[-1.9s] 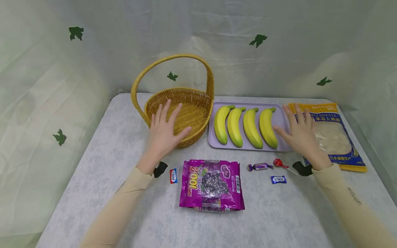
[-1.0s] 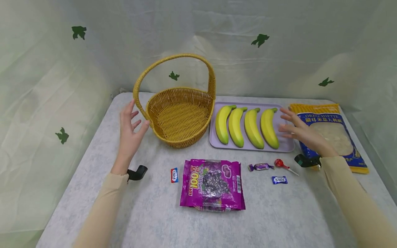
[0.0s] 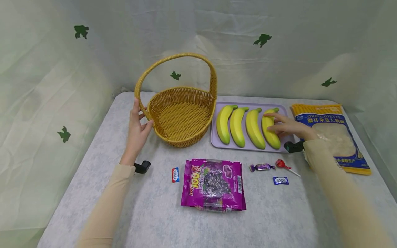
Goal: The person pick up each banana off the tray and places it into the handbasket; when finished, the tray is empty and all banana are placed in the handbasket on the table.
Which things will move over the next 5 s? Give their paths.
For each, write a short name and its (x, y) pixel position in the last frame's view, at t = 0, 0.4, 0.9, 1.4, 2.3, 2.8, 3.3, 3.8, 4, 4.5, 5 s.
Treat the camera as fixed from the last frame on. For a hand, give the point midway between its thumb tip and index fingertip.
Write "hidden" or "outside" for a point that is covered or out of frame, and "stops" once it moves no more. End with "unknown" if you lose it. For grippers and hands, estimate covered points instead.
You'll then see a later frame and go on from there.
yellow banana: (269, 128) (268, 128) (245, 123) (209, 121) (177, 119) (170, 125) stops
right hand: (260, 121) (259, 119) (235, 116) (198, 117) (166, 113) (159, 120) (159, 128) (175, 112) (189, 107) (227, 106) (252, 112)

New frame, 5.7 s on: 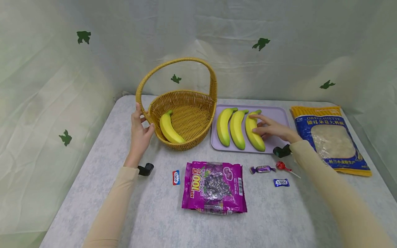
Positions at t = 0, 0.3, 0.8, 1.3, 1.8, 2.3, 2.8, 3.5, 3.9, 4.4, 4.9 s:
yellow banana: (252, 131) (252, 131) (247, 126) (220, 126) (195, 121) (182, 117) (180, 119) (178, 124) stops
right hand: (245, 123) (244, 124) (240, 119) (213, 120) (187, 115) (173, 112) (171, 119) (170, 125) (175, 116) (208, 107) (233, 113)

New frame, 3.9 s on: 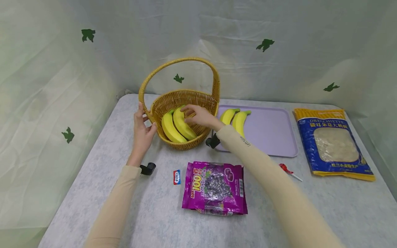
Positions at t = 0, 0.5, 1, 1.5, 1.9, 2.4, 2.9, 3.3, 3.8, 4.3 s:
yellow banana: (238, 125) (238, 125) (238, 125) (237, 129) (237, 129) (238, 127) (223, 123) (207, 121) (192, 115) (189, 115)
right hand: (177, 116) (210, 108) (235, 114) (234, 122) (229, 122) (230, 119) (216, 116) (199, 115) (184, 109) (181, 112)

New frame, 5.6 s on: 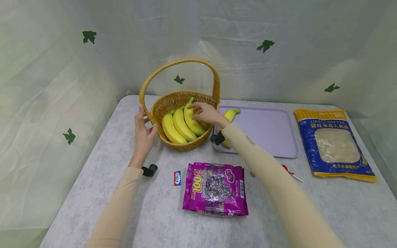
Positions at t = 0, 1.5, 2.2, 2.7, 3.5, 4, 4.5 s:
yellow banana: (227, 119) (227, 119) (224, 129) (225, 129) (216, 125) (203, 121) (199, 111)
right hand: (184, 113) (229, 118) (218, 120) (218, 121) (210, 118) (197, 116) (190, 107)

